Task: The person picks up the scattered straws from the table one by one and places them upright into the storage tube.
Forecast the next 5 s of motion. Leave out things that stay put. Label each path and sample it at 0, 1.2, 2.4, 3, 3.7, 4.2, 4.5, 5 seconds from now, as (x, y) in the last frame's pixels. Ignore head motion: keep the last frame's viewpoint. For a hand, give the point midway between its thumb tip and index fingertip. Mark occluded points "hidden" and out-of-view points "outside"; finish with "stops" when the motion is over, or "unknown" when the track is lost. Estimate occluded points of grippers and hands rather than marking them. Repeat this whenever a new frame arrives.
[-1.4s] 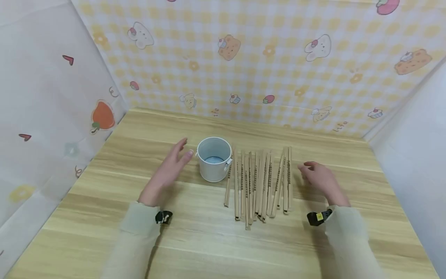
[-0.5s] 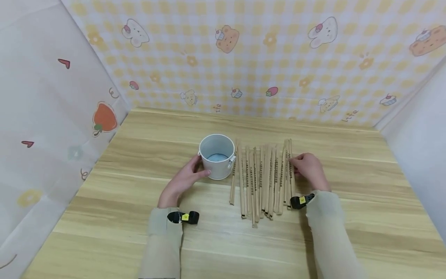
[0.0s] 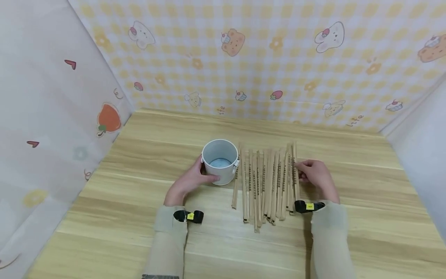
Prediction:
paper-wrapped straw: (295, 172) (290, 120) (223, 138) (220, 139) (222, 138) (221, 136) stops
right hand: (295, 166) (290, 121) (222, 141) (220, 143) (222, 143) (225, 141) (248, 132) (292, 135)

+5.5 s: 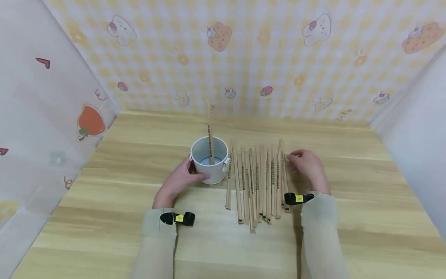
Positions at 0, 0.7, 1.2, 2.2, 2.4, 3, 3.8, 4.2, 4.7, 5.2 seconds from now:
paper-wrapped straw: (285, 177) (283, 177) (282, 172) (290, 148) (290, 136) (272, 105) (236, 111) (228, 119) (218, 129) (216, 131)
right hand: (287, 156) (282, 167) (279, 166) (289, 135) (289, 126) (267, 108) (232, 114) (224, 122) (215, 133) (214, 137)

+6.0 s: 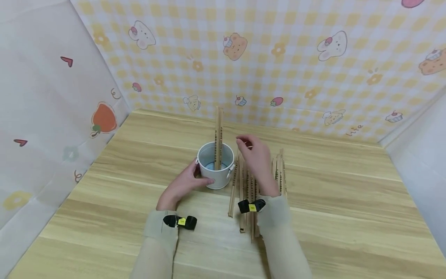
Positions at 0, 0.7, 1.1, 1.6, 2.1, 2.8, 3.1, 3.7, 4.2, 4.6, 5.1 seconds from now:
paper-wrapped straw: (283, 187) (283, 187) (283, 187) (283, 187) (282, 187) (283, 180) (285, 165) (286, 138) (280, 124) (255, 127) (238, 135)
right hand: (235, 138) (278, 145) (282, 153) (282, 165) (280, 169) (281, 159) (287, 147) (295, 125) (291, 116) (262, 119) (239, 126)

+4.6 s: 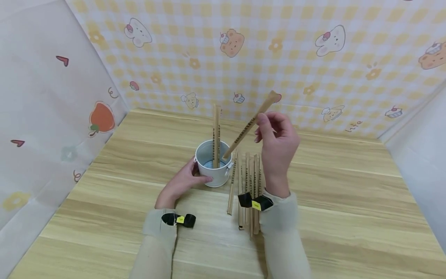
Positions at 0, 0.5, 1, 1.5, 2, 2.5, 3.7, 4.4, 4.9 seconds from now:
paper-wrapped straw: (251, 125) (235, 133) (225, 139) (223, 138) stops
paper-wrapped straw: (283, 186) (283, 186) (283, 186) (283, 186) (283, 186) (283, 186) (283, 186) (280, 181) (276, 178)
right hand: (259, 116) (237, 123) (227, 129) (223, 132) (231, 129) (258, 129) (280, 154) (280, 167) (279, 168)

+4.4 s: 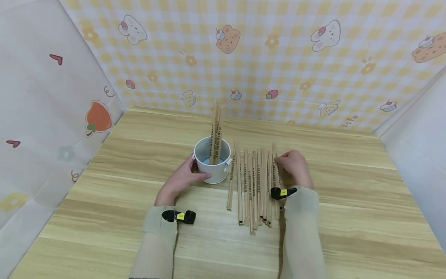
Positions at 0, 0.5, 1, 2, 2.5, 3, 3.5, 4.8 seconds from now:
paper-wrapped straw: (279, 177) (275, 173) (274, 173) (283, 135) (271, 115) (250, 114) (233, 127) (223, 135)
right hand: (278, 163) (277, 164) (277, 162) (289, 121) (270, 110) (247, 113) (231, 121) (226, 131)

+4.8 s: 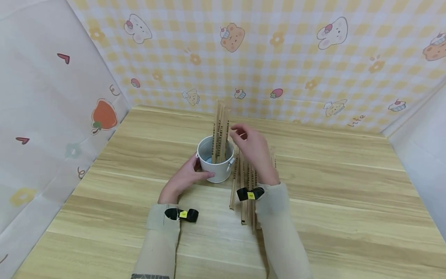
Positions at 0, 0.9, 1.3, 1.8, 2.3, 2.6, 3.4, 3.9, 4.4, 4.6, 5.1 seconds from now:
paper-wrapped straw: hidden (274, 183) (274, 183) (274, 183) (273, 182) (271, 179) (277, 169) (284, 147) (288, 127) (280, 121) (272, 118)
right hand: (229, 130) (275, 131) (280, 139) (276, 153) (272, 162) (271, 164) (273, 157) (284, 129) (290, 116) (282, 115) (272, 115)

